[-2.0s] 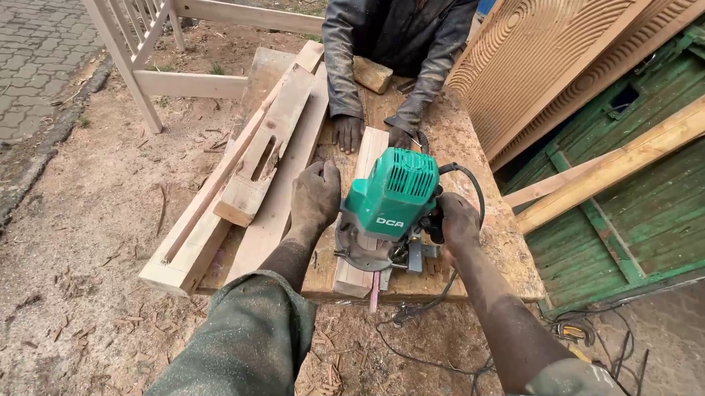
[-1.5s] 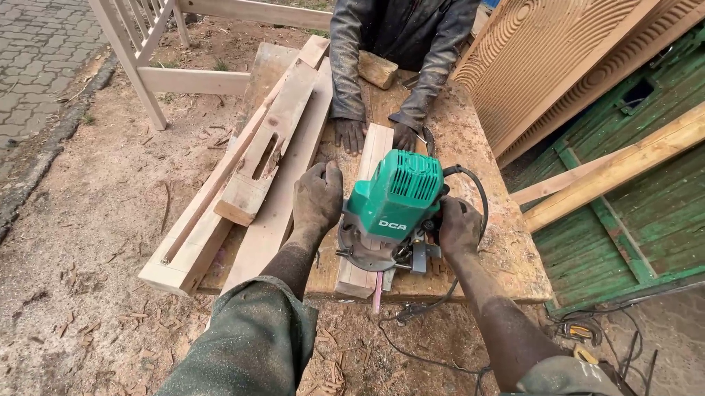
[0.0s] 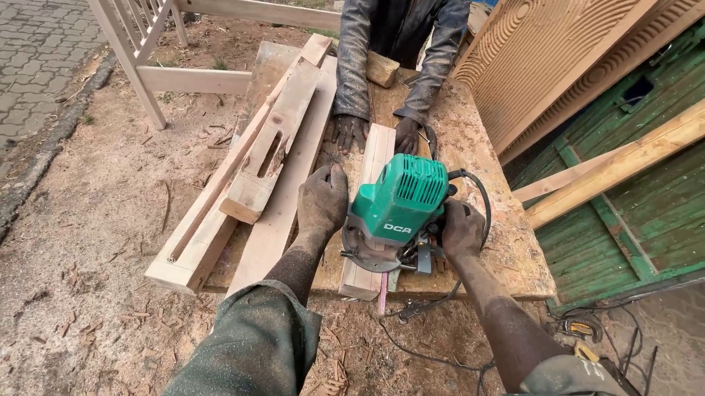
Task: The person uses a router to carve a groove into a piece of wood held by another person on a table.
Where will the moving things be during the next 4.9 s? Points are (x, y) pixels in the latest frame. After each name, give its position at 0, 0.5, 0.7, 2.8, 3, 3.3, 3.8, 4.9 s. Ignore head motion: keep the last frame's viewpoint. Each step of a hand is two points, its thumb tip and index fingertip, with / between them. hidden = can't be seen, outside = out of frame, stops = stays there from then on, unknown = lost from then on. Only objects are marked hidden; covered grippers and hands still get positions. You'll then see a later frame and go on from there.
green DCA plunge router: (398, 215) (399, 212) (400, 209) hidden hidden hidden (409, 277) (400, 225)

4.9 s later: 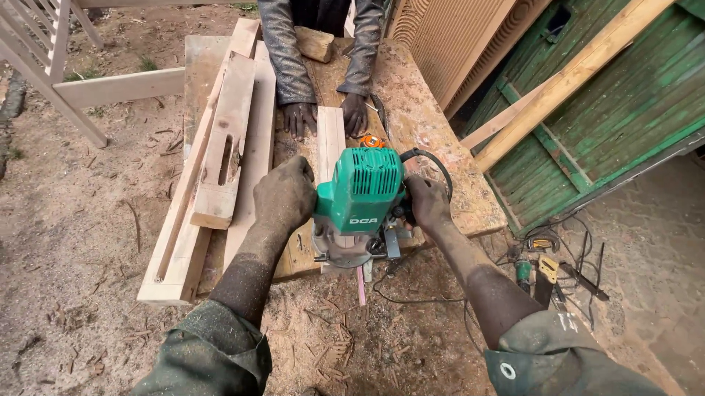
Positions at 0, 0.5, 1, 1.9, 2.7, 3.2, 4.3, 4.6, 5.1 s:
green DCA plunge router: (360, 206) (360, 207) (360, 231) (360, 239) (361, 245) (363, 252) (362, 258) (366, 260) (369, 251)
left hand: (304, 176)/(311, 182) (309, 181)/(307, 178) (311, 197)/(304, 201) (315, 222)/(304, 219) (302, 209)/(298, 213) (302, 209)/(298, 222) (421, 206)/(380, 204) (410, 207)/(380, 210) (417, 205)/(386, 212)
right hand: (410, 179)/(409, 195) (406, 186)/(404, 202) (411, 208)/(407, 223) (411, 214)/(406, 230) (406, 221)/(402, 236) (410, 218)/(408, 251) (399, 228)/(399, 243) (410, 231)/(405, 246) (407, 227)/(406, 241)

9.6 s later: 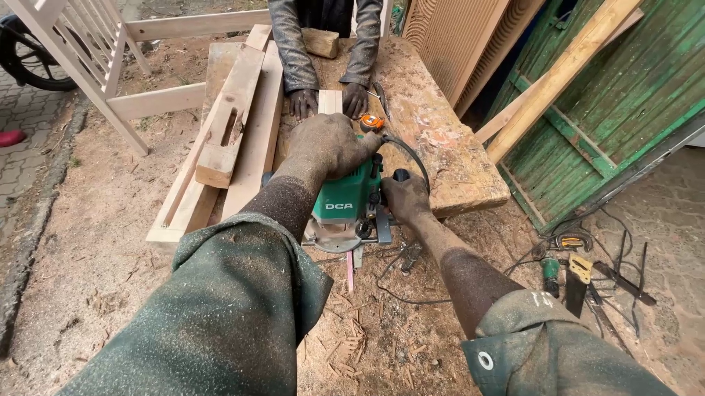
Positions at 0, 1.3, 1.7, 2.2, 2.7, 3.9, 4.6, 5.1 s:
right hand: (386, 187)/(385, 194) (370, 198)/(378, 196) (371, 195)/(385, 197) (367, 200)/(384, 202) (367, 200)/(383, 204) (370, 194)/(381, 196) stops

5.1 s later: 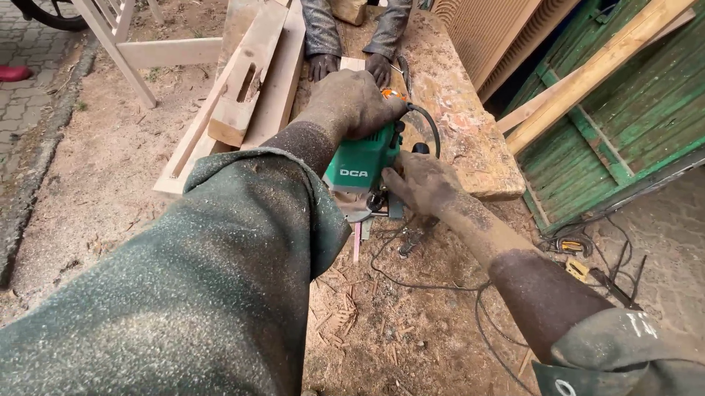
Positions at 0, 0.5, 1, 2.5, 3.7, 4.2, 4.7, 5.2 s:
green DCA plunge router: (358, 163) (358, 162) (358, 161) (359, 160) (372, 160) (361, 161) (356, 163) (354, 159)
left hand: (409, 103)/(367, 96) (395, 93)/(372, 102) (399, 91)/(372, 98) (396, 88)/(373, 101) (395, 93)/(373, 118) (395, 97)/(372, 108) (390, 88)/(368, 106) (391, 91)/(368, 101)
right hand: (387, 170)/(403, 177) (386, 167)/(401, 179) (386, 169)/(397, 178) (384, 195)/(393, 201) (288, 221)/(294, 225) (369, 219)/(376, 224) (386, 177)/(390, 174) (373, 173)/(391, 172)

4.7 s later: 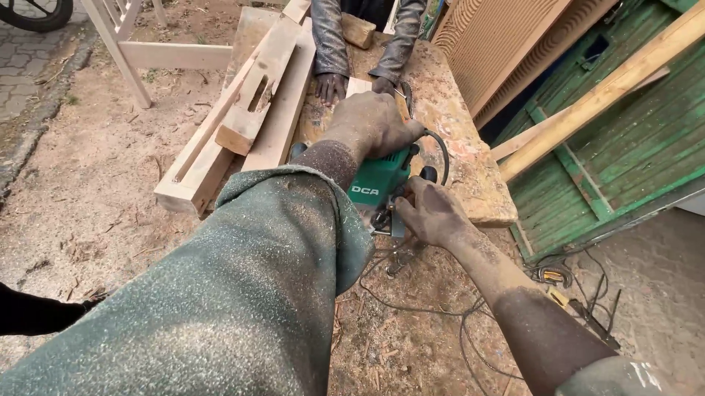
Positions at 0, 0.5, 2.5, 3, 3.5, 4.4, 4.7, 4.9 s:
left hand: (414, 114)/(389, 128) (415, 117)/(389, 124) (428, 123)/(387, 111) (428, 118)/(388, 115) (421, 116)/(387, 108) (320, 122)/(312, 134) (313, 145)/(306, 159) (313, 150)/(309, 167)
right hand: (399, 197)/(402, 194) (390, 193)/(405, 193) (424, 188)/(400, 190) (408, 189)/(413, 188) (395, 184)/(399, 198) (415, 176)/(415, 182) (416, 183)/(418, 188) (417, 185)/(418, 192)

